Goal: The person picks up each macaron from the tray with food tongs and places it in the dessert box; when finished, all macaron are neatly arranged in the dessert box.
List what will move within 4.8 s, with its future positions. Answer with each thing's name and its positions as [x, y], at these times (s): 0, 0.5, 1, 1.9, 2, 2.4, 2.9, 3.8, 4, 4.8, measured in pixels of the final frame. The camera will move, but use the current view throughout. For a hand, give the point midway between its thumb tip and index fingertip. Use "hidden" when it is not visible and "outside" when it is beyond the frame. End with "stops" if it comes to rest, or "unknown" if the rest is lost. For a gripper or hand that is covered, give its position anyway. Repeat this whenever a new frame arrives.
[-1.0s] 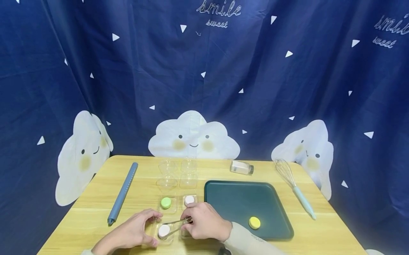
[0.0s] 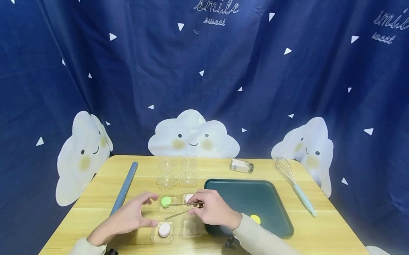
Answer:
metal food tongs: [185, 208] [202, 190] [231, 182] [263, 198] [265, 201] [269, 213] [267, 221] [265, 217] [264, 212] [260, 185]
yellow macaron: [256, 220] [256, 220] [256, 220] [256, 220] [256, 220] [256, 220] [255, 220] [252, 216] [251, 210] [248, 182]
left hand: [157, 211] [166, 187] [178, 186] [190, 213] [190, 217] [189, 225] [189, 228] stops
right hand: [186, 209] [203, 193] [234, 185] [264, 201] [267, 204] [270, 216] [270, 224] [267, 218] [266, 214] [263, 188]

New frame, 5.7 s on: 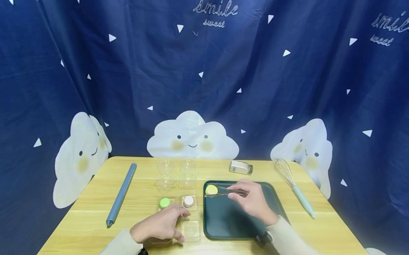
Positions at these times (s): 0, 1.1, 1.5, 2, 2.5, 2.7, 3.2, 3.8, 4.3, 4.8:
metal food tongs: [224, 192] [205, 220] [203, 224] [203, 224] [203, 223] [204, 223] [206, 222] [210, 214] [222, 188] [242, 180]
yellow macaron: [212, 191] [192, 223] [191, 228] stops
right hand: [227, 194] [206, 220] [203, 226] [203, 225] [205, 225] [206, 224] [208, 223] [211, 215] [225, 192] [245, 184]

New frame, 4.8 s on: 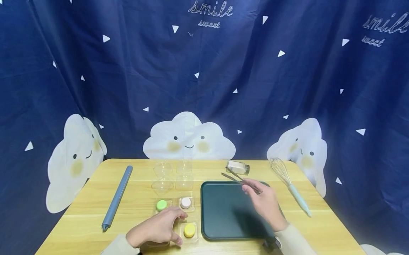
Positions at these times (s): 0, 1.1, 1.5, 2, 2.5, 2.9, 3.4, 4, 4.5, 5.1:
metal food tongs: [240, 180] [285, 187] [287, 200] [287, 203] [286, 203] [286, 203] stops
left hand: [185, 232] [185, 232] [185, 232] [185, 232] [185, 232] [185, 231] [185, 222] [169, 180] [155, 155] [152, 146]
right hand: [242, 184] [290, 191] [293, 200] [292, 203] [288, 206] [289, 202] [294, 186] [272, 160] [242, 145] [191, 141]

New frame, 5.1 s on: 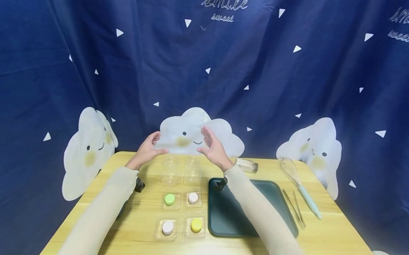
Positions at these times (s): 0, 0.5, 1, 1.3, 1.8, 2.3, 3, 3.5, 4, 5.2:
clear plastic dessert box lid: [171, 164] [171, 164] [171, 164] [171, 164] [173, 164] [175, 158] [177, 156] [180, 155] [177, 162] [177, 179]
left hand: [161, 141] [162, 149] [163, 156] [166, 160] [166, 160] [172, 159] [171, 159] [171, 150] [173, 157] [172, 178]
right hand: [200, 138] [182, 148] [178, 157] [178, 159] [177, 161] [178, 155] [179, 155] [183, 153] [181, 159] [177, 178]

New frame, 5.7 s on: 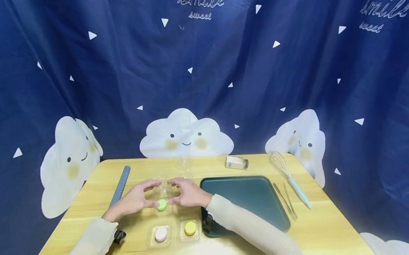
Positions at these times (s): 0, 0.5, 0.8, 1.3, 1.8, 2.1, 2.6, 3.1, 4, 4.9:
clear plastic dessert box lid: [164, 193] [162, 200] [162, 201] [162, 203] [162, 203] stops
left hand: [159, 194] [157, 201] [157, 202] [157, 205] [157, 206] [156, 205] [155, 188] [159, 158] [173, 162] [177, 164]
right hand: [165, 193] [164, 201] [165, 203] [165, 205] [165, 205] [165, 205] [162, 191] [179, 150] [192, 161] [189, 162]

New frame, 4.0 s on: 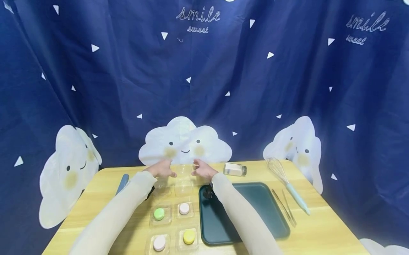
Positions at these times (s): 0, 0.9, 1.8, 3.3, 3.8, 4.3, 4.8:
clear plastic dessert box lid: [183, 172] [184, 172] [185, 171] [180, 163] [183, 165] [185, 177] [184, 194]
left hand: [172, 169] [176, 171] [179, 169] [176, 162] [179, 165] [181, 178] [180, 198]
right hand: [191, 167] [188, 169] [189, 167] [183, 163] [184, 163] [188, 175] [187, 196]

